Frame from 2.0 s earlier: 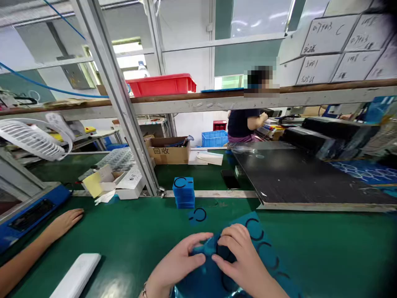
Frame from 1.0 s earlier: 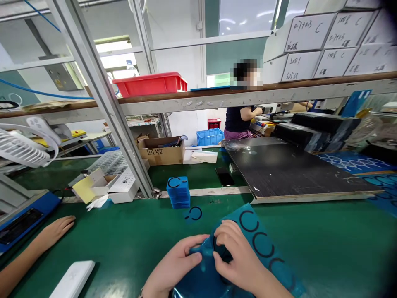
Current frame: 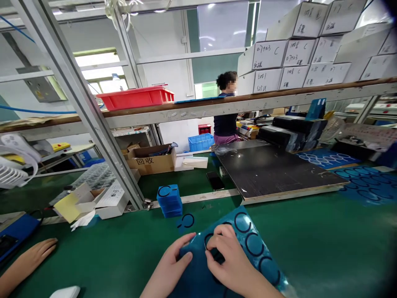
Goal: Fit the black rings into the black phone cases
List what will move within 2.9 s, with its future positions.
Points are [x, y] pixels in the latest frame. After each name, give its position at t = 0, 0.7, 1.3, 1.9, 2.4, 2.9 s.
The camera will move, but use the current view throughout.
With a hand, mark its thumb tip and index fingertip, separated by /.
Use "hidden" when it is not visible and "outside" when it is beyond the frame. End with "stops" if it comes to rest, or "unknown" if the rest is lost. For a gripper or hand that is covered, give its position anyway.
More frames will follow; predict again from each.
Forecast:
blue film sheet of rings: [220, 261] [207, 276] [209, 278] [205, 287] [200, 277] [195, 269]
black open ring: [212, 243] [216, 232] [213, 225] [225, 235] [225, 232] [225, 230]
left hand: [194, 252]/[194, 234] [195, 265]/[203, 248] [207, 282]/[208, 251] [210, 281]/[202, 260] unknown
right hand: [212, 249]/[213, 254] [222, 221]/[226, 225] [220, 219]/[223, 213] [228, 231]/[229, 223] unknown

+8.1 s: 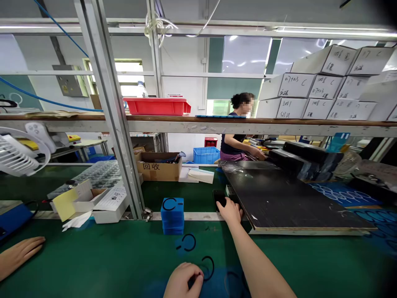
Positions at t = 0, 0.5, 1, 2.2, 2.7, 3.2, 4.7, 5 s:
blue film sheet of rings: [214, 283] [214, 283] [214, 283] [214, 283] outside outside outside outside
black open ring: [207, 267] [207, 268] hidden [267, 202] [280, 187] [291, 242] outside outside
black phone case: hidden [275, 182] [275, 182] [275, 182] [273, 183] [273, 259] outside outside
right hand: [221, 202]/[225, 199] [221, 200]/[223, 197] [234, 219]/[231, 220] [271, 202]/[268, 202] [279, 187]/[282, 186] [300, 240]/[294, 243] outside outside

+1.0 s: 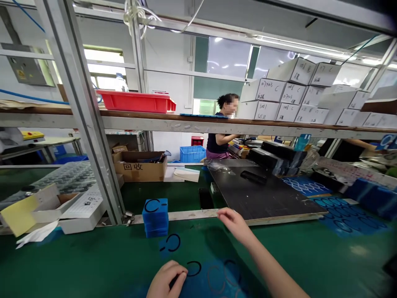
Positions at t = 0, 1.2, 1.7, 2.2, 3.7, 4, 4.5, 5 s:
blue film sheet of rings: [205, 281] [205, 281] outside outside outside stops
black open ring: hidden [247, 196] [259, 182] [266, 230] outside outside outside outside
black phone case: [253, 177] [253, 177] [252, 179] [251, 248] outside outside outside outside
right hand: [217, 215]/[215, 216] [250, 196]/[248, 196] [258, 182]/[260, 180] [273, 228]/[268, 231] outside outside outside outside

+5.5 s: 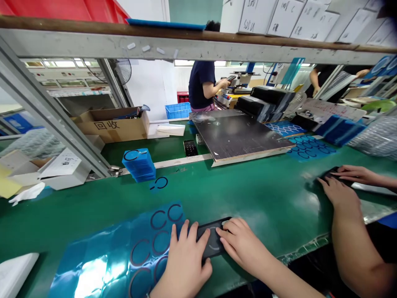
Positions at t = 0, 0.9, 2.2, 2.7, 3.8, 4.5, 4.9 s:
blue film sheet of rings: [121, 255] [121, 255] [121, 255] [121, 255] [143, 273] [154, 251] [146, 262]
black phone case: [210, 238] [212, 233] [68, 227] outside outside hidden hidden
black phone case: [335, 177] [335, 177] [273, 185] [141, 243] [66, 230] stops
black open ring: hidden hidden [143, 252] hidden hidden [178, 246] [179, 247]
left hand: [207, 257]/[210, 231] [210, 268]/[213, 247] [93, 232]/[85, 215] [144, 256]/[147, 218] outside/[164, 253] [169, 270]/[175, 278] [175, 262]/[182, 277]
right hand: [223, 237]/[214, 231] [226, 256]/[215, 251] [268, 190]/[285, 179] [165, 253]/[146, 211] [168, 271]/[159, 237] [186, 252]/[175, 246] [180, 259]/[173, 258]

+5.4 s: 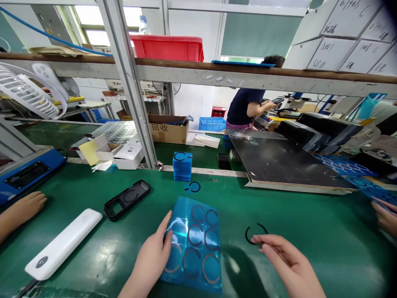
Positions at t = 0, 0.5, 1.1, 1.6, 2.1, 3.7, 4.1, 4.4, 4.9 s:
blue film sheet of rings: [192, 244] [195, 241] [199, 214] stops
black open ring: [256, 234] [248, 248] [231, 241] [229, 204] [225, 204] hidden hidden hidden [219, 206]
stack of small blue films: [182, 166] [182, 166] [182, 166] [182, 166] [182, 166] [182, 166] [182, 166] [181, 166] [171, 167]
left hand: [170, 231]/[171, 215] [186, 252]/[192, 232] [185, 225]/[191, 209] [179, 188]/[185, 187] [186, 201]/[191, 202] [185, 200]/[189, 198] [160, 184]/[158, 174] [182, 174]/[172, 158] [176, 171]/[169, 163]
right hand: [263, 244]/[257, 239] [250, 241]/[247, 241] [238, 240]/[232, 234] [231, 202]/[228, 205] [230, 203]/[229, 203] unknown

